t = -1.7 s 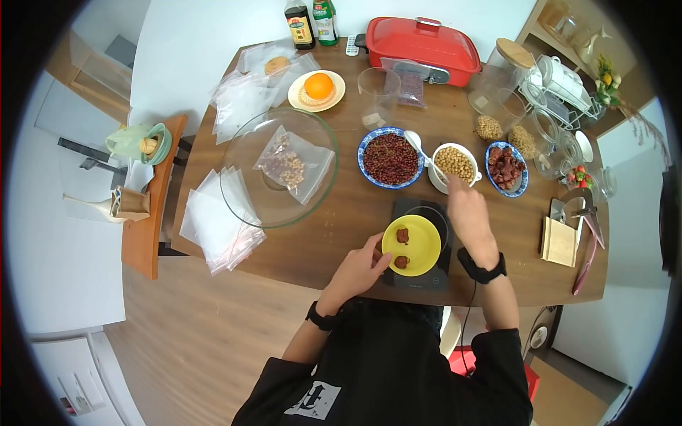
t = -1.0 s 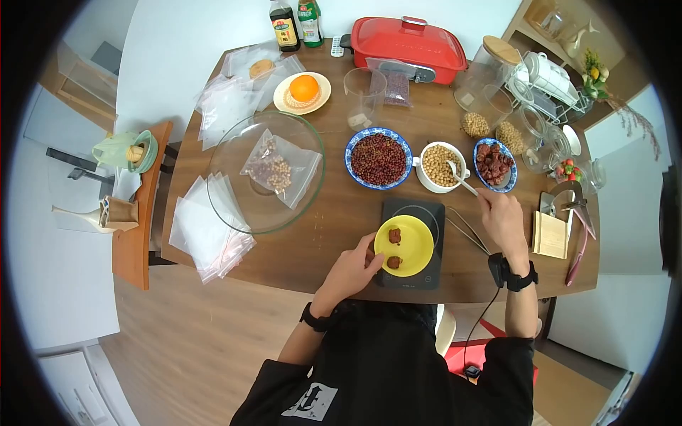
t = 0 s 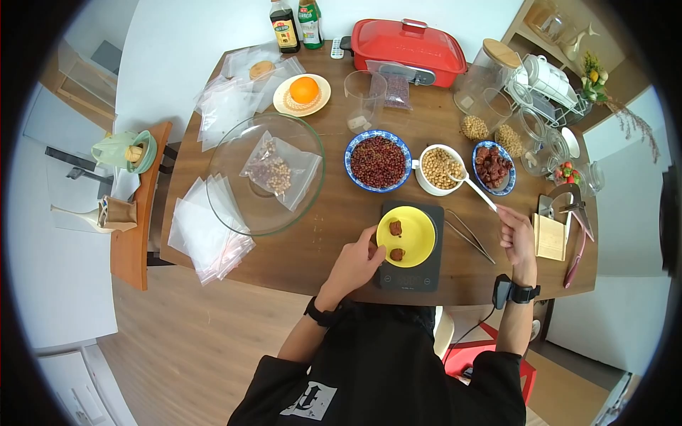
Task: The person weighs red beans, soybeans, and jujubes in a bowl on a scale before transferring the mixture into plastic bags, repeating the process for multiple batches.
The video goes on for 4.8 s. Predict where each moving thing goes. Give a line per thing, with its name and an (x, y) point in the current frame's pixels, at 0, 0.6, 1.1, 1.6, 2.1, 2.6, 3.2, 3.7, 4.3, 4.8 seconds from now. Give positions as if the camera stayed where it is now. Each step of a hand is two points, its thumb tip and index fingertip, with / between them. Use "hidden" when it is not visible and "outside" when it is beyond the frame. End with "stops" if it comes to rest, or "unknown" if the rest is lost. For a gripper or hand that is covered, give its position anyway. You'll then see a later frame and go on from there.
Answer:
white long-handled spoon: (474, 187) (445, 233) (453, 183) (462, 183) (466, 188) (474, 195) (452, 223) (460, 188) (464, 212) (444, 200)
right hand: (502, 211)/(493, 206) (486, 264)/(472, 244) (487, 213)/(473, 192) (485, 205)/(480, 193) (485, 203)/(477, 201) (501, 217)/(491, 213) (491, 250)/(480, 236) (481, 205)/(478, 198) (494, 231)/(487, 227) (477, 229)/(470, 213)

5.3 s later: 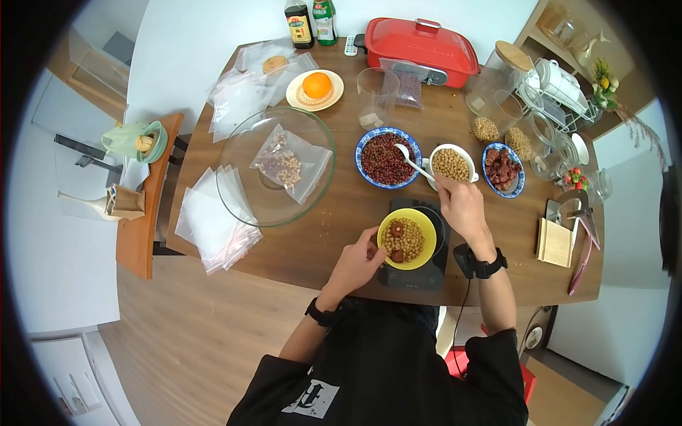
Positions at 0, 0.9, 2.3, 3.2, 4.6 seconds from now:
white long-handled spoon: (420, 168) (434, 182) (420, 171) (448, 236) (454, 230)
right hand: (442, 187)/(437, 182) (468, 205)/(458, 202) (443, 185)/(437, 181) (474, 257)/(472, 249) (484, 261)/(478, 247)

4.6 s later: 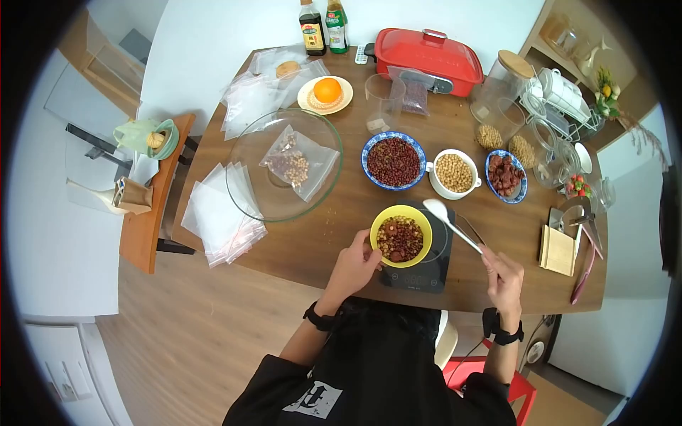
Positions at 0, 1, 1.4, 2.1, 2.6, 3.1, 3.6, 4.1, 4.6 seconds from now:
white long-handled spoon: (456, 230) (419, 178) stops
clear zip plastic bag: (224, 214) (224, 214) (224, 214) (221, 211) (306, 218) (370, 227) (364, 228) (364, 229) (360, 236)
left hand: (379, 250)/(373, 233) (373, 249)/(370, 232) (386, 254)/(381, 236) (228, 234)/(222, 231) (322, 244)/(319, 244) (389, 278)/(380, 272) (388, 282)/(380, 270) (387, 280)/(383, 269) (389, 281)/(385, 276)
right hand: (486, 261)/(479, 246) (442, 199)/(437, 178) (461, 216)/(461, 187) (479, 247)/(486, 227) (419, 259)/(419, 241) (392, 273)/(387, 268) (393, 279)/(389, 280) (393, 278)/(391, 278) (395, 276)/(392, 275)

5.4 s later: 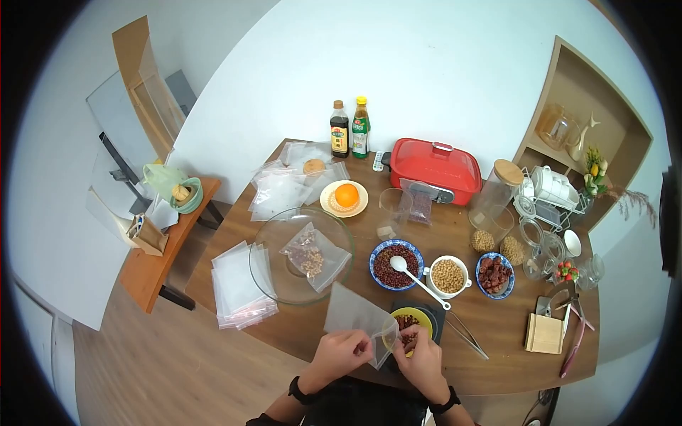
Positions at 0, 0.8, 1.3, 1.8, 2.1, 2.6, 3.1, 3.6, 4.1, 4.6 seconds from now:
yellow bowl: (410, 329) (410, 329) (410, 329) (406, 331) (409, 330) (411, 323) (412, 318) (411, 314) stops
clear zip plastic bag: (360, 323) (371, 321) (353, 337) (344, 329) (346, 334) (356, 340) (359, 337) (361, 336) (367, 334) (370, 333)
left hand: (369, 345)/(363, 344) (373, 362)/(371, 335) (375, 367)/(387, 338) (359, 349)/(358, 310) (368, 353)/(370, 314) (393, 350)/(385, 307) (401, 346)/(386, 302) stops
right hand: (396, 343)/(400, 340) (377, 354)/(394, 326) (373, 362)/(379, 343) (431, 330)/(436, 326) (430, 333)/(429, 328) (431, 330)/(440, 311) (427, 330)/(438, 304) (425, 330)/(433, 303) (420, 331)/(426, 304) (422, 331)/(428, 305)

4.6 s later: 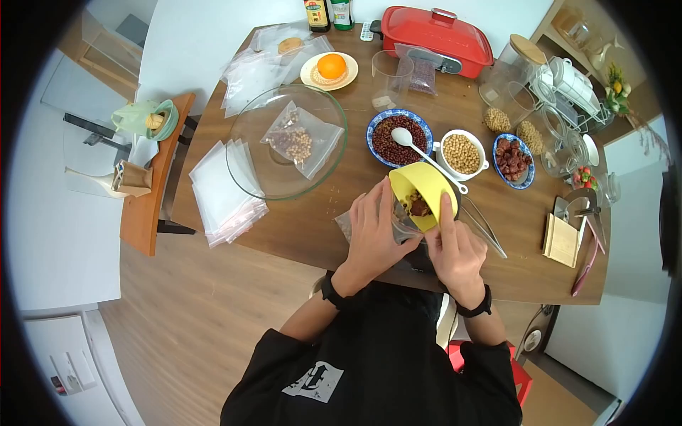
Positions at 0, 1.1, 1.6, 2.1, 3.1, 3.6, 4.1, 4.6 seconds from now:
yellow bowl: (423, 195) (450, 207) (440, 217) stops
clear zip plastic bag: (375, 226) (355, 212) (347, 222) (349, 233) (352, 247) (359, 258) stops
left hand: (415, 234)/(387, 181) (384, 229)/(320, 183) (352, 249)/(325, 195) (329, 238)/(320, 235) (340, 257)/(336, 256) (329, 258)/(323, 255) (332, 252)/(329, 251) (350, 260)/(358, 259)
right hand: (441, 222)/(449, 189) (473, 218)/(473, 205) (461, 217)/(479, 204) (368, 254)/(377, 251) (380, 260)/(380, 257) (382, 272)/(389, 270) (376, 268)/(381, 266) (373, 265)/(374, 262)

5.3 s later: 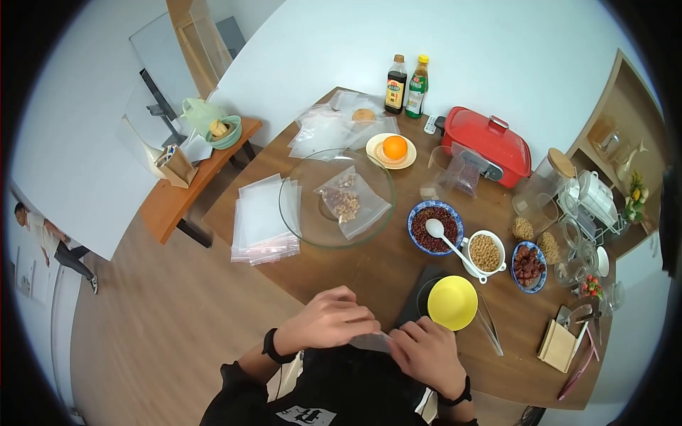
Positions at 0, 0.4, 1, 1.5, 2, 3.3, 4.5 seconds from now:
clear zip plastic bag: (370, 341) (361, 329) (313, 173) (351, 192) stops
left hand: (362, 326)/(373, 326) (346, 322)/(354, 326) (298, 148)/(292, 151) (350, 200)/(346, 189) (359, 195)/(357, 172) (271, 249)/(268, 243) (384, 319)/(387, 287)
right hand: (390, 342)/(396, 343) (386, 349)/(397, 353) (431, 339)/(436, 349) (436, 339)/(440, 344) (436, 339)/(439, 344) (482, 345)/(482, 349) (484, 330)/(495, 324)

